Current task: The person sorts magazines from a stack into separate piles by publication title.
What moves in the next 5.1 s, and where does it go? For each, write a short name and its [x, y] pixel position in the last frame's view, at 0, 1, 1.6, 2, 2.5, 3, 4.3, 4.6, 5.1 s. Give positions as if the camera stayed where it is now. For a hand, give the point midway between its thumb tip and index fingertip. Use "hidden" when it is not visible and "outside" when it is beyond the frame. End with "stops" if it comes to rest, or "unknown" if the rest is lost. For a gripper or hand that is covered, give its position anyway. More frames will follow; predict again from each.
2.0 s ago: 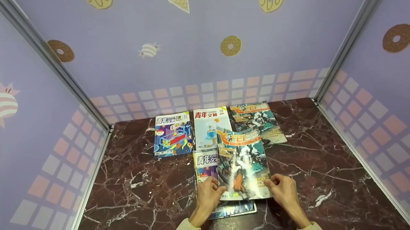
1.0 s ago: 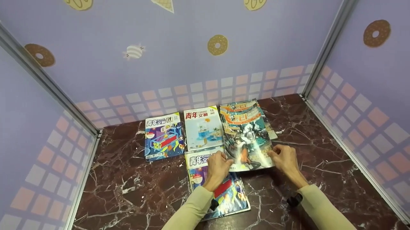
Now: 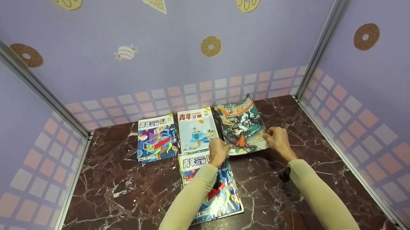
left hand: [227, 146] [227, 139] [227, 138] [228, 138] [227, 137] [225, 136] [204, 162] [197, 178] [191, 196]
right hand: [263, 134] [259, 127] [259, 127] [262, 128] [260, 130] [262, 131] [253, 162] [249, 172] [237, 187]

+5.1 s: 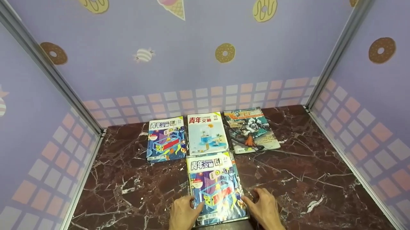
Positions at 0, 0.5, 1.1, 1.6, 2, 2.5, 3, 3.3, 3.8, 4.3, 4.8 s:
colorful purple-blue magazine: [217, 188] [215, 188] [215, 188] [219, 187] [221, 188] [226, 187] [223, 183] [215, 179] [201, 169] [187, 157] [175, 147]
left hand: [198, 198] [198, 204] [198, 213] [202, 214] [205, 213] [208, 212] [205, 210] [198, 206] [186, 195] [172, 182] [162, 168]
right hand: [244, 192] [238, 200] [237, 203] [238, 202] [242, 202] [246, 202] [243, 199] [236, 195] [223, 183] [208, 168] [195, 159]

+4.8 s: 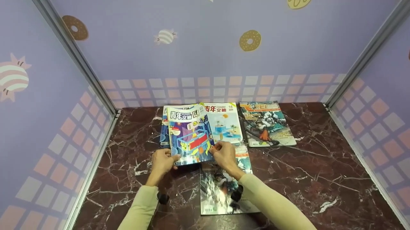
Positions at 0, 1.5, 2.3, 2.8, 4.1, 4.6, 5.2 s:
colorful purple-blue magazine: [190, 134] [180, 125] stops
left hand: [176, 154] [163, 138] [161, 137] [170, 135] [199, 187] [203, 195] [202, 197]
right hand: [209, 148] [196, 136] [195, 139] [211, 137] [249, 184] [251, 191] [250, 197]

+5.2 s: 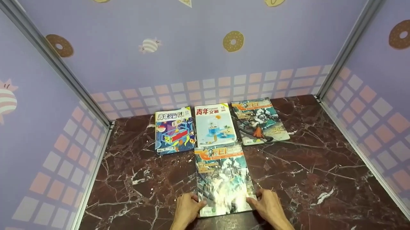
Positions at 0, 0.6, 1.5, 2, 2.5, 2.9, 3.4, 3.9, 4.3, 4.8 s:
teal and orange comic magazine: [224, 178] [224, 180] [227, 183] [234, 179] [241, 170] [249, 162] [254, 160] [248, 160] [247, 157] [249, 156]
left hand: [201, 200] [203, 201] [206, 206] [211, 201] [218, 191] [225, 184] [232, 178] [230, 170] [228, 170] [229, 166]
right hand: [248, 195] [251, 199] [255, 200] [260, 198] [269, 188] [276, 183] [280, 180] [273, 184] [275, 181] [274, 168]

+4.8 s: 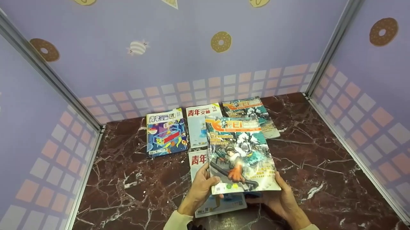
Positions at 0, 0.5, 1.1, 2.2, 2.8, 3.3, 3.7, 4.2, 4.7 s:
teal and orange comic magazine: [240, 155] [240, 158] [246, 149] [253, 122] [251, 118] [249, 118] stops
left hand: [219, 166] [220, 167] [225, 164] [236, 140] [236, 133] stops
right hand: [264, 165] [262, 171] [269, 167] [278, 134] [273, 124] stops

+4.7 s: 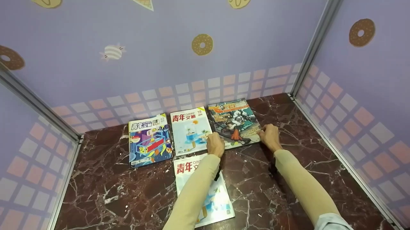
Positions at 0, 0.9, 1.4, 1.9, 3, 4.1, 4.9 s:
white magazine with red title: [203, 189] [203, 189] [203, 189] [203, 189] [203, 188] [204, 186] [202, 174]
left hand: [219, 137] [213, 142] [195, 152] [178, 180] [183, 213] [187, 209] [185, 201]
right hand: [257, 129] [260, 132] [250, 156] [234, 185] [224, 202] [224, 201] [224, 195]

